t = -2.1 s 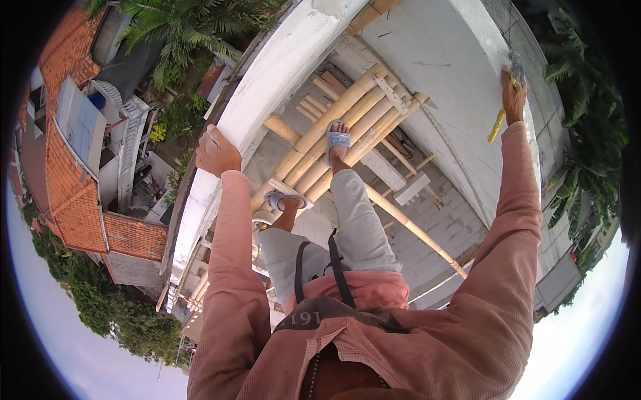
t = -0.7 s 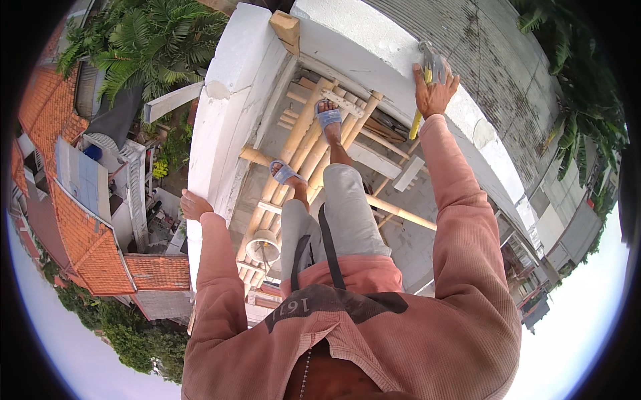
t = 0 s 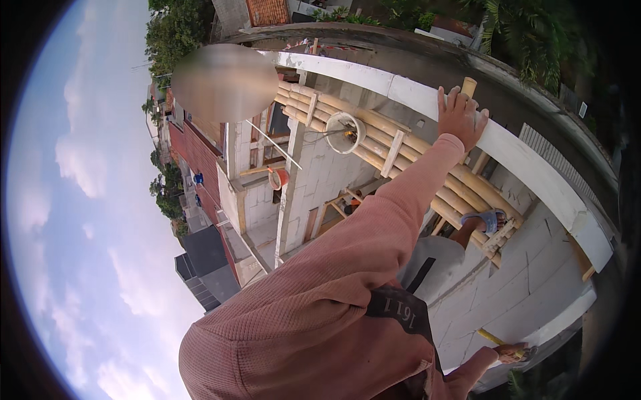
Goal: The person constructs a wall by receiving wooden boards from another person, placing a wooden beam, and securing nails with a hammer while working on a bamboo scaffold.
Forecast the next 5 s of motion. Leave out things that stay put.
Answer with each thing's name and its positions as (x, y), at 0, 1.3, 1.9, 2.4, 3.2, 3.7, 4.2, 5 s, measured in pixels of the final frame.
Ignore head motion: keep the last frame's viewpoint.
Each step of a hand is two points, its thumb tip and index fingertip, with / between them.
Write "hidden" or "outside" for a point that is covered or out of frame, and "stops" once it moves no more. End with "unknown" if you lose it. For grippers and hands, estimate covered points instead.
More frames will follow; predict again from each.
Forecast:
claw hammer with yellow handle: (509, 347) (505, 344) (518, 333) (519, 333) (516, 333) (510, 351) (542, 331) (541, 335)
left hand: (482, 114)/(473, 104) (465, 92)/(466, 80) (570, 309)/(590, 291) (590, 307)/(603, 292) (564, 257)/(566, 243) (504, 121)/(499, 101) (535, 125)/(532, 108) (617, 220)/(607, 219)
right hand: (529, 342)/(532, 348) (522, 341)/(521, 348) (518, 329)/(526, 338) (514, 330)/(528, 337) (514, 328)/(527, 337) (526, 345)/(531, 351) (558, 318)/(563, 327) (555, 324)/(560, 334)

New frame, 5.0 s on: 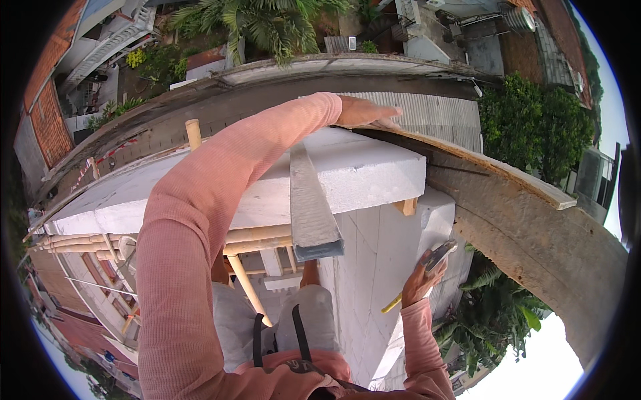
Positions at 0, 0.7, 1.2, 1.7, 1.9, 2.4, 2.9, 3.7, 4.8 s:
claw hammer with yellow handle: (423, 274) (424, 275) (424, 275) (421, 273) (420, 271) (411, 258) (414, 264) (424, 274) (421, 268)
left hand: (400, 115)/(392, 121) (379, 126)/(383, 132) (382, 124)/(384, 127) (372, 133)/(386, 127) (377, 135)/(395, 117) (416, 272)/(421, 211) (399, 200)/(407, 122) (411, 193)/(421, 157) (406, 192)/(414, 151)
right hand: (427, 255)/(446, 249) (428, 257)/(442, 252) (428, 256)/(441, 250) (425, 256)/(441, 249) (420, 256)/(440, 248) (409, 247)/(434, 241) (415, 250)/(438, 245) (426, 253)/(443, 249) (421, 253)/(442, 245)

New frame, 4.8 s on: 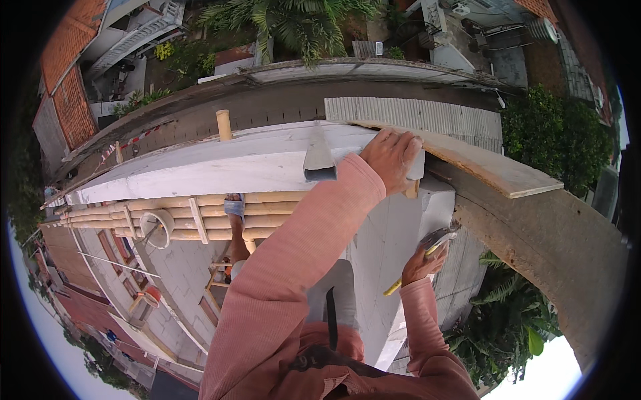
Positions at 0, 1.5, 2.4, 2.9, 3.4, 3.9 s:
claw hammer with yellow handle: (425, 256) (432, 254) (433, 245) (435, 238) (447, 234) (260, 221)
left hand: (408, 177)/(413, 140) (414, 174)/(418, 136) (446, 153)/(429, 101) (298, 222)/(280, 203) (226, 172)/(199, 154) (225, 173)/(199, 156)
right hand: (424, 241)/(446, 235) (426, 238)/(446, 231) (438, 219)/(447, 221) (438, 213)/(455, 210) (452, 210)/(461, 206) (243, 224)/(254, 212)

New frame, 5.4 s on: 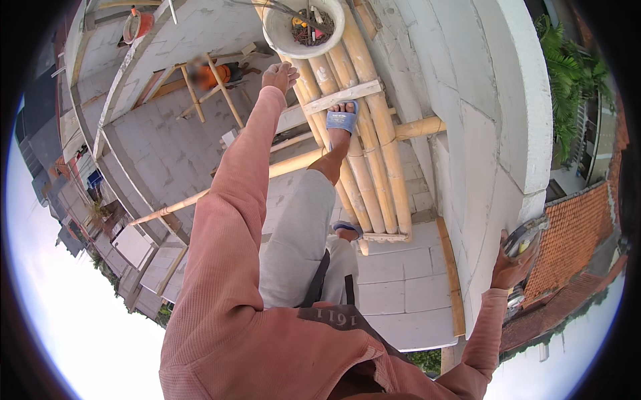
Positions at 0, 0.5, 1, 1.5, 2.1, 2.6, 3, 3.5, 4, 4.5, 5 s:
claw hammer with yellow handle: (521, 250) (525, 269) (527, 277) (493, 239) (492, 256) (453, 248) (335, 91) (319, 81) stops
left hand: (287, 61)/(289, 64) (276, 12)/(272, 21) (218, 5)/(221, 6) (214, 3)/(221, 3) (211, 10)/(222, 9) (217, 9)/(228, 8) (224, 7)/(229, 3) (203, 5)/(210, 2) (210, 4)/(217, 2) (224, 4)/(225, 2) (215, 10)/(216, 14)
right hand: (505, 234)/(538, 231) (509, 254)/(540, 253) (511, 260)/(541, 260) (498, 222)/(525, 211) (531, 233)/(524, 237) (502, 195)/(501, 203) (349, 70)/(354, 61) (327, 61)/(329, 56) (298, 23)/(301, 19) (298, 19)/(302, 14) (307, 22)/(310, 23)

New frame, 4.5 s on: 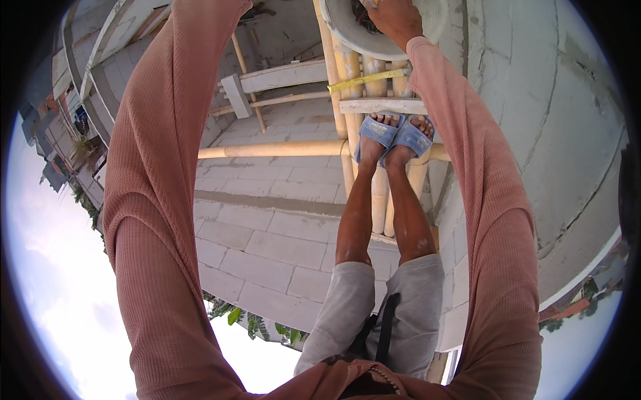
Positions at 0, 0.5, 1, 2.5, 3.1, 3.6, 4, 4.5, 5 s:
thin metal tie wire: hidden hidden hidden hidden (480, 337) (517, 286) (517, 298) (530, 300) (532, 304)
left hand: outside outside outside (73, 198)/(86, 189) (465, 343)/(467, 322) (539, 294)/(545, 301) (543, 288)/(546, 288) (546, 284)/(550, 283) (548, 284)/(551, 277)
right hand: outside outside (368, 2)/(373, 2) (343, 99)/(355, 48) (505, 326)/(508, 317) (494, 322)/(498, 320) (495, 325)/(499, 323) (497, 315)/(502, 314) (499, 319)/(501, 319)

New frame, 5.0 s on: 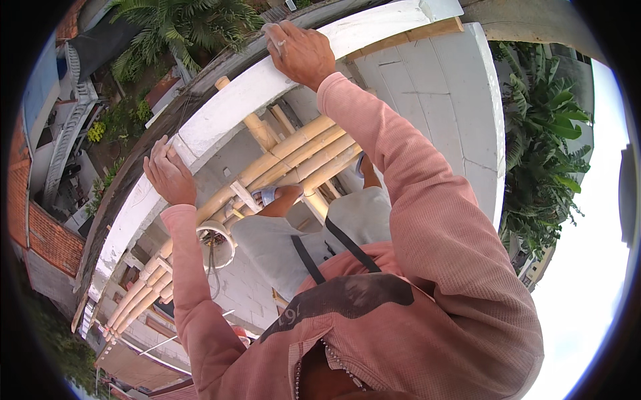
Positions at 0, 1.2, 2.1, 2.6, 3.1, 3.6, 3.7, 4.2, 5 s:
thin metal tie wire: (195, 88) (236, 76) (285, 57) (511, 122) (520, 89) (483, 16) (478, 15) (458, 12) (461, 11)
left hand: (171, 151)/(170, 146) (175, 117)/(168, 118) (268, 152)/(251, 148) (500, 138)/(495, 130) (504, 65)/(506, 57) outside outside outside outside
right hand: (270, 43)/(271, 33) (487, 100)/(493, 99) (482, 102)/(490, 100) (539, 125)/(512, 105) (537, 116)/(529, 114) (520, 28)/(515, 24) (493, 1)/outside outside outside

